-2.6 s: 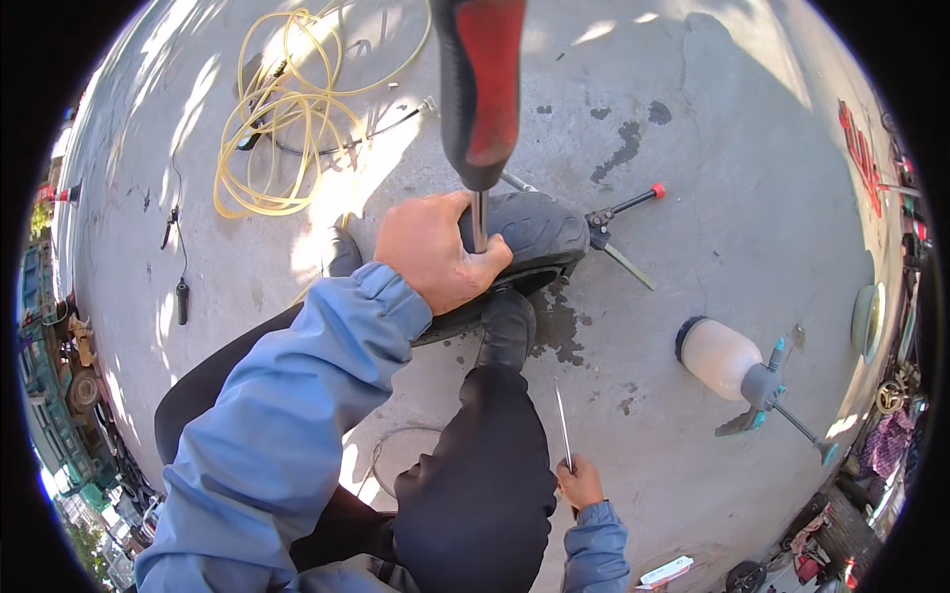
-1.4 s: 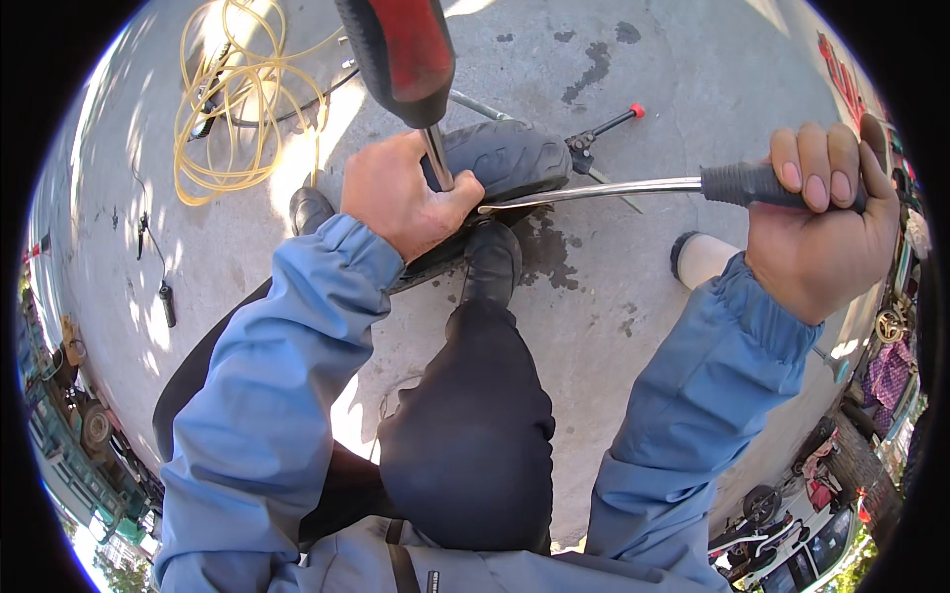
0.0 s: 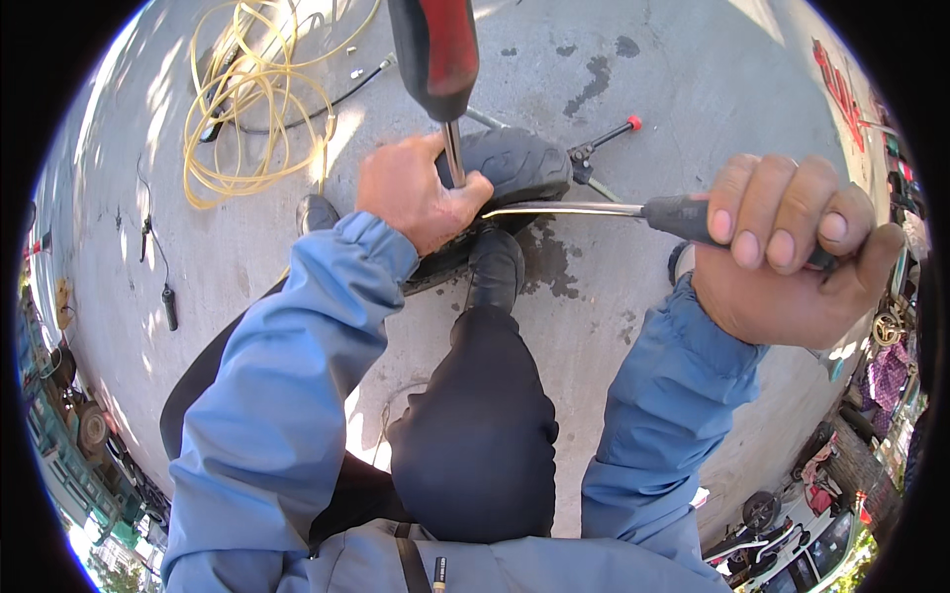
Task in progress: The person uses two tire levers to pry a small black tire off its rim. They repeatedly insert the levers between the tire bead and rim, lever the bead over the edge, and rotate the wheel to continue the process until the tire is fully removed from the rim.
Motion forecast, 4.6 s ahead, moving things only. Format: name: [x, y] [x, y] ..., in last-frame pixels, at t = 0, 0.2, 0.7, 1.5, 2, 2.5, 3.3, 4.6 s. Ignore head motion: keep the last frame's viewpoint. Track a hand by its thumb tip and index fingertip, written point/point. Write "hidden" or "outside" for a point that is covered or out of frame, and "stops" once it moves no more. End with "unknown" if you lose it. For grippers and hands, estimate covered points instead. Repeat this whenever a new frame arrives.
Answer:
tire lever with red-black handle: [447, 113] [453, 131] [412, 136] [438, 96] [428, 78] [429, 89] [455, 89] [365, 91]
tire lever with red-black handle: [653, 213] [628, 140] [574, 42] [624, 248] [579, 326] [571, 345] [614, 294] [572, 314]
left hand: [477, 177]/[449, 153] [482, 178]/[456, 165] [459, 172]/[434, 141] [472, 163]/[445, 140] [467, 154]/[439, 155] [473, 164]/[443, 145] [487, 164]/[454, 150] [462, 166]/[446, 125]
right hand: [903, 253]/[844, 260] [862, 112]/[790, 96] outside [676, 289]/[675, 263] [588, 389]/[588, 338] [566, 381]/[573, 351] [655, 334]/[663, 302] [555, 294]/[555, 322]

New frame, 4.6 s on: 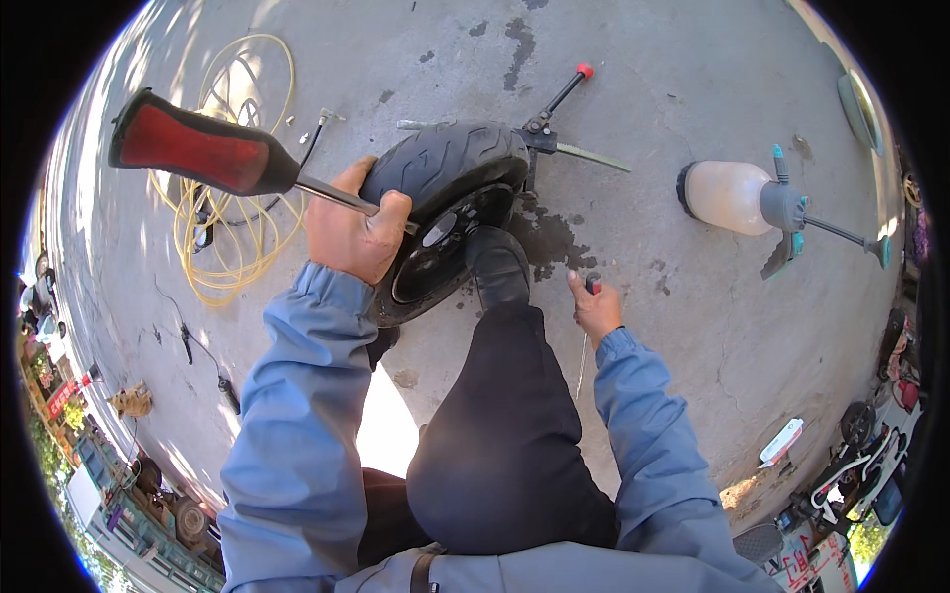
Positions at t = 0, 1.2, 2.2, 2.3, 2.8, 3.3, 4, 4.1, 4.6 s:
small black tire on rim: [441, 208] [443, 190] [451, 199] [445, 199] [441, 198] [439, 198] [438, 194] [455, 195] [449, 180]
tire lever with red-black handle: [279, 173] [395, 123] [373, 132] [372, 139] [357, 139] [350, 148] [349, 136] [381, 141] [411, 120]
tire lever with red-black handle: [592, 285] [440, 263] [415, 152] [396, 127] [458, 370] [494, 154] [579, 260] [603, 259] [605, 256]
left hand: [390, 197]/[369, 164] [417, 190]/[391, 194] [418, 195]/[391, 167] [420, 197]/[394, 168] [410, 196]/[388, 171] [405, 196]/[385, 171] [404, 190]/[381, 164] [418, 194]/[390, 165] [424, 191]/[396, 186]
right hand: [567, 271]/[578, 299] [585, 114]/[546, 162] [399, 9]/[428, 49] outside/[391, 22] [543, 406]/[545, 395] [567, 36]/[560, 82] [655, 243]/[633, 255] [673, 242]/[649, 252] [622, 228]/[654, 74]

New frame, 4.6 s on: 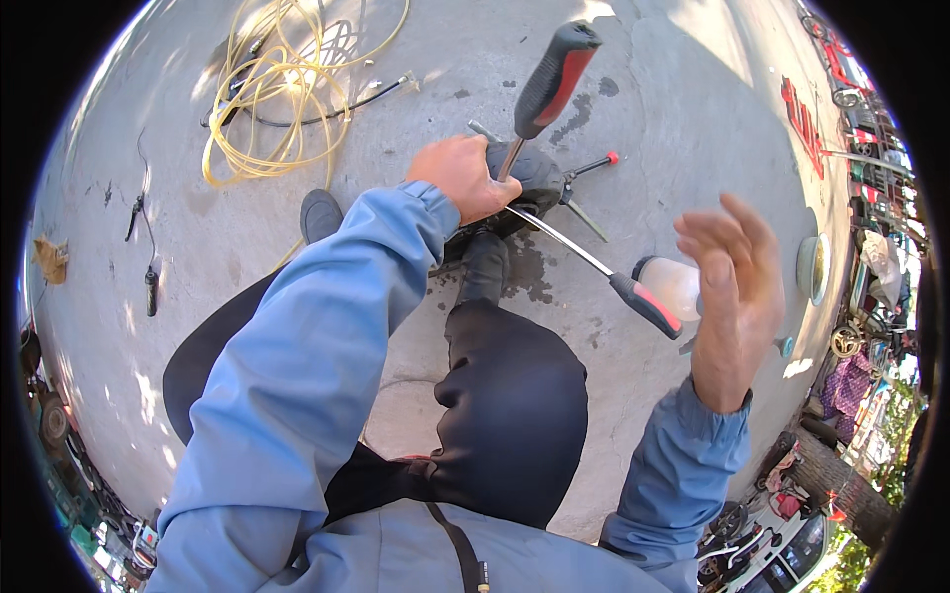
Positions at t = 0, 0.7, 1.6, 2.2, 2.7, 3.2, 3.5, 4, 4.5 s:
small black tire on rim: [524, 185] [491, 197] [474, 208] [487, 206] [479, 198] stops
tire lever with red-black handle: [525, 130] [577, 215] [564, 351] [537, 367] [498, 378] [495, 372] [450, 335] [385, 205] [385, 138]
left hand: [506, 182]/[477, 167] [462, 242]/[442, 175] [432, 251]/[415, 176] [447, 243]/[428, 168] [434, 239]/[418, 172] [437, 244]/[421, 183] [445, 246]/[429, 187] [447, 239]/[433, 188] [443, 235]/[436, 191]
right hand: [707, 245]/[718, 204] [666, 164]/[635, 212] [635, 335]/[608, 324] [554, 407]/[566, 374] [493, 397]/[506, 372] [487, 411]/[499, 385] [436, 382]/[464, 384] [370, 80]/[380, 129] [318, 40]/[338, 72]

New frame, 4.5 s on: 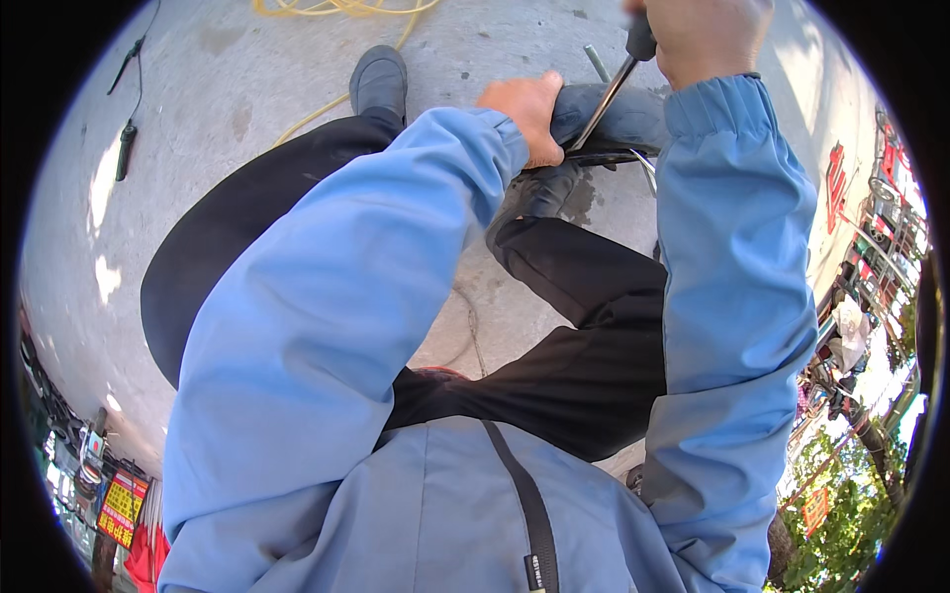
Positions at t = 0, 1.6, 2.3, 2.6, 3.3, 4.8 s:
small black tire on rim: [601, 126] [581, 121] [589, 117] [597, 117] [598, 115] [595, 98]
tire lever with red-black handle: [638, 50] [547, 46] [551, 18] [573, 37] [571, 64] [556, 48]
tire lever with red-black handle: [647, 163] [647, 163] [708, 210] [720, 206] [728, 191] [728, 145]
left hand: [543, 144]/[545, 97] [583, 89]/[523, 63] [587, 96]/[530, 69] [595, 109]/[538, 89] [589, 116]/[531, 94] [575, 96]/[518, 82]
right hand: outside [782, 285]/[788, 261] [777, 242]/[756, 240] [794, 230]/[770, 239] [822, 193]/[793, 208] [796, 152]/[776, 161]

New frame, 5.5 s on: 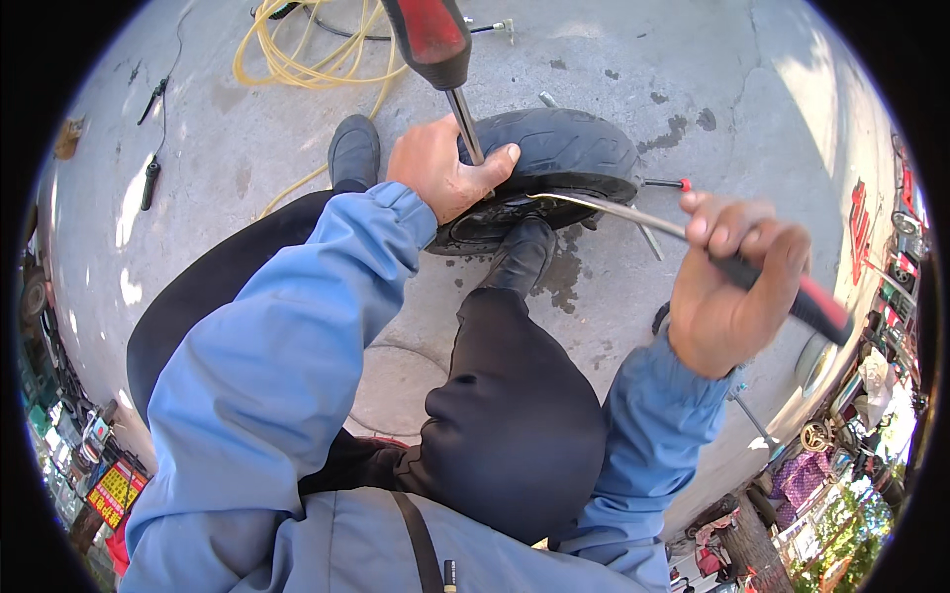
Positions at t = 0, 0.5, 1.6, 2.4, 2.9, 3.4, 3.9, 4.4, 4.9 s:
tire lever with red-black handle: [448, 80] [457, 100] [461, 73] [493, 94] [482, 99] [441, 44] [462, 93] [455, 78] [486, 93]
tire lever with red-black handle: [695, 239] [652, 227] [716, 114] [618, 63] [625, 188] [609, 319] [566, 84] [586, 293] [610, 143]
left hand: [512, 151]/[468, 140] [509, 157]/[466, 140] [510, 146]/[466, 129] [519, 155]/[472, 140] [513, 157]/[468, 145] [503, 131]/[462, 130] [510, 152]/[467, 141] [509, 150]/[469, 141] [514, 157]/[469, 141]
right hand: [798, 241]/[752, 240] [746, 208]/[710, 234] [839, 68]/[796, 74] unknown

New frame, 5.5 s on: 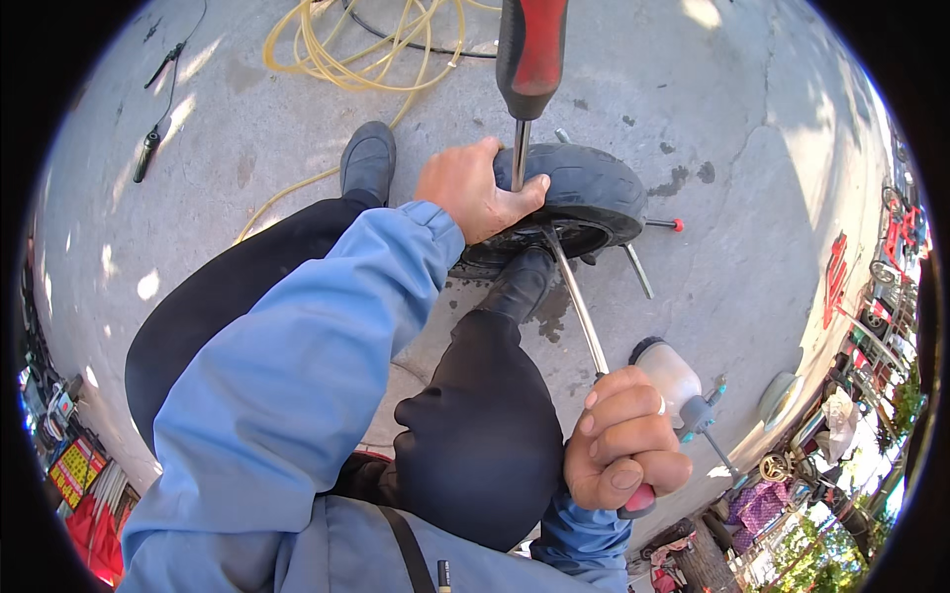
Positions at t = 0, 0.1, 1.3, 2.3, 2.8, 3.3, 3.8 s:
tire lever with red-black handle: [524, 110] [513, 110] [506, 122] [511, 139] [494, 136] [458, 48] [493, 106]
tire lever with red-black handle: [606, 380] [657, 285] [636, 282] [607, 394] [678, 246] [607, 346] [693, 265]
left hand: [537, 185]/[493, 167] [536, 188]/[489, 163] [531, 190]/[485, 170] [540, 212]/[494, 177] [535, 195]/[492, 167] [526, 165]/[488, 154] [532, 183]/[488, 166]
right hand: [632, 472]/[640, 449] [769, 267]/[749, 291] [698, 277]/[695, 320] [629, 464]/[627, 454] [762, 220]/[750, 252] [652, 417]/[645, 409] [839, 283]/[781, 298]

